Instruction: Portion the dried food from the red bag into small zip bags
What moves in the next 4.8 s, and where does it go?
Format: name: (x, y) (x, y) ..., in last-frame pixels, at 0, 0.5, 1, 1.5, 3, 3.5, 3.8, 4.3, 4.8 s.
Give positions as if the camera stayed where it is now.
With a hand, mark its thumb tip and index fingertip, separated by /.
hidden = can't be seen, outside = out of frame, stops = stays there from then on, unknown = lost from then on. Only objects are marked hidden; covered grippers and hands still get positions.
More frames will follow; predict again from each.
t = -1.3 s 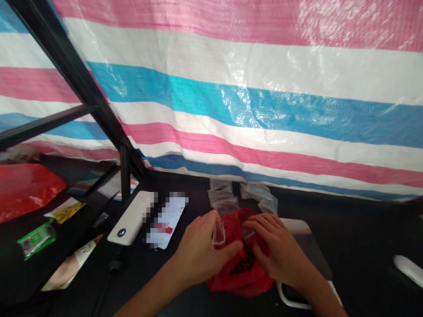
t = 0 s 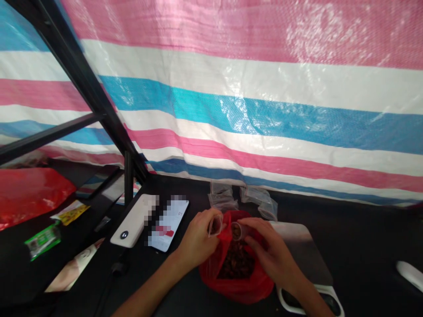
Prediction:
small clear plastic cup: (237, 231) (235, 232) (230, 235) (231, 233) hidden (240, 238) (234, 237) (237, 228) (230, 233)
small clear zip bag: (215, 226) (221, 233) (219, 236) (220, 234) (226, 245) (226, 248) (213, 226) (215, 229) (220, 234)
left hand: (216, 231)/(221, 227) (223, 230)/(227, 232) (225, 237)/(227, 233) (226, 236)/(226, 235) (237, 248)/(238, 234) (223, 245)/(228, 240) (210, 228)/(214, 224) (219, 227)/(219, 226) (229, 236)/(229, 231)
right hand: (247, 235)/(238, 224) (242, 241)/(235, 227) (243, 242)/(230, 232) (245, 242)/(233, 233) (230, 256)/(226, 232) (244, 244)/(235, 233) (242, 242)/(228, 231) (246, 233)/(239, 224) (245, 245)/(232, 235)

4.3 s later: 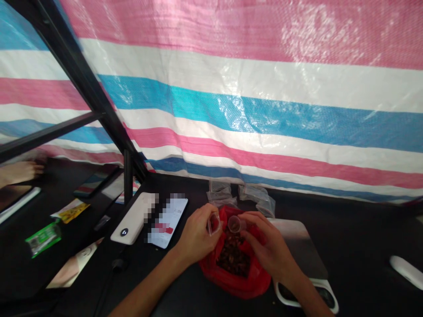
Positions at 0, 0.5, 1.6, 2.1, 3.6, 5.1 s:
red plastic bag of dried food: (234, 256) (234, 256) (234, 256) (234, 256) (234, 256) (232, 245)
small clear plastic cup: (235, 225) (227, 230) (224, 232) (234, 237) (226, 234) (226, 234)
small clear zip bag: (213, 225) (219, 231) (220, 239) (294, 236) (292, 241) (287, 239)
left hand: (218, 224)/(218, 223) (228, 233)/(227, 228) (229, 234)/(230, 217) (231, 251)/(236, 221) (207, 225)/(211, 233) (196, 219)/(205, 209)
right hand: (244, 229)/(237, 220) (242, 241)/(230, 231) (237, 247)/(230, 245) (293, 210)/(290, 214) (283, 229)/(277, 219) (287, 255)/(275, 224)

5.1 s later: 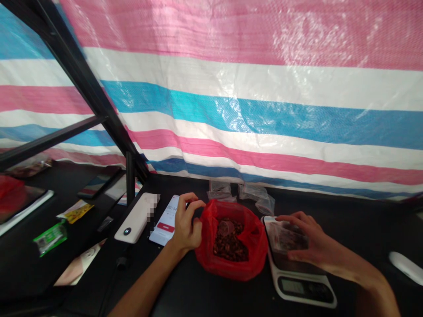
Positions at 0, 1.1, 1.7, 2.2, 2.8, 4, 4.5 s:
small clear zip bag: (287, 237) (252, 241) (270, 231) (287, 235) (287, 235) (271, 217) (243, 229)
left hand: (197, 218)/(205, 207) (194, 213)/(202, 207) (196, 213)/(204, 209) (197, 212)/(204, 209) (198, 213)/(205, 210) (244, 232)/(247, 223) (234, 226)/(238, 227)
right hand: (286, 252)/(275, 222) (247, 246)/(239, 239) (265, 237)/(259, 225) (297, 218)/(292, 207) (311, 211)/(307, 203) (269, 214)/(270, 215) (255, 221)/(258, 220)

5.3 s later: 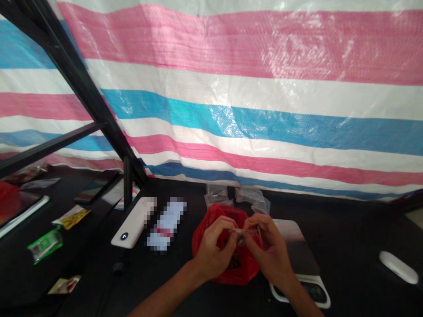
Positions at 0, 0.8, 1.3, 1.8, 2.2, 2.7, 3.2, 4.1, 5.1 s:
small clear plastic cup: (222, 233) (222, 233) (222, 233) hidden hidden hidden (238, 240) (240, 236) (231, 232)
small clear zip bag: (243, 238) (309, 210) (285, 205) stops
small clear zip bag: (261, 206) (261, 206) (263, 208) (244, 218) (225, 230) (219, 235) (203, 257) (213, 239) (225, 233)
left hand: (235, 233)/(238, 236) (216, 219)/(226, 218) (215, 219)/(225, 221) (243, 246)/(238, 214) (236, 233)/(232, 212) (224, 239)/(227, 217) (211, 283)/(228, 249) (221, 252)/(226, 230) (229, 240)/(234, 220)
right hand: (245, 230)/(248, 225) (298, 200)/(303, 200) (262, 216)/(259, 210) (235, 258)/(225, 236) (244, 240)/(237, 233) (232, 238)/(222, 225) (251, 241)/(232, 236) (242, 238)/(232, 229) (237, 238)/(231, 228)

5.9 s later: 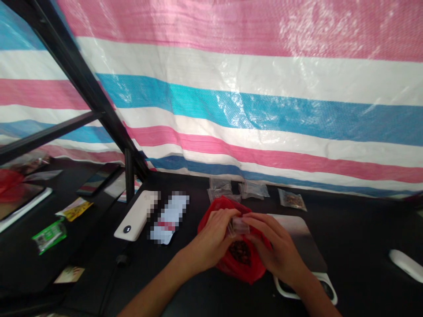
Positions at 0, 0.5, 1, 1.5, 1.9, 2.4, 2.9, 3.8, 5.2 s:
small clear plastic cup: (241, 226) (250, 223) (243, 229) (243, 222) (236, 225) (235, 227) (238, 221) (240, 226) (261, 222)
small clear zip bag: (231, 228) (233, 226) (222, 231) (217, 221) (214, 214) (215, 211) (202, 205) (231, 227) (244, 231)
left hand: (239, 235)/(242, 217) (240, 233)/(239, 210) (223, 235)/(228, 216) (207, 218)/(211, 213) (215, 219)/(222, 210) (222, 222)/(224, 208) (205, 206)/(203, 186) (236, 230)/(235, 214) (234, 252)/(246, 215)
right hand: (251, 231)/(241, 220) (259, 231)/(256, 219) (258, 234)/(237, 223) (251, 227)/(239, 217) (248, 230)/(231, 218) (241, 234)/(230, 222) (244, 229)/(236, 215) (250, 231)/(237, 216) (265, 227)/(262, 215)

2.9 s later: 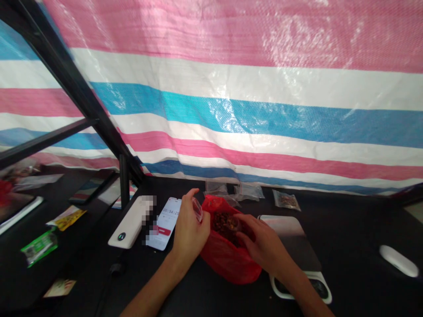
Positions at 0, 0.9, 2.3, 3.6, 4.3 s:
small clear plastic cup: (233, 224) (235, 229) (255, 225) hidden (239, 233)
small clear zip bag: (198, 210) (226, 230) (239, 234) (209, 214) (210, 219)
left hand: (201, 210)/(198, 190) (232, 234)/(230, 217) (229, 256)/(241, 218) (207, 220)/(213, 210) (215, 226)/(215, 211)
right hand: (240, 232)/(231, 218) (244, 234)/(232, 219) (259, 229)/(256, 217) (247, 228)/(238, 221) (247, 236)/(236, 230)

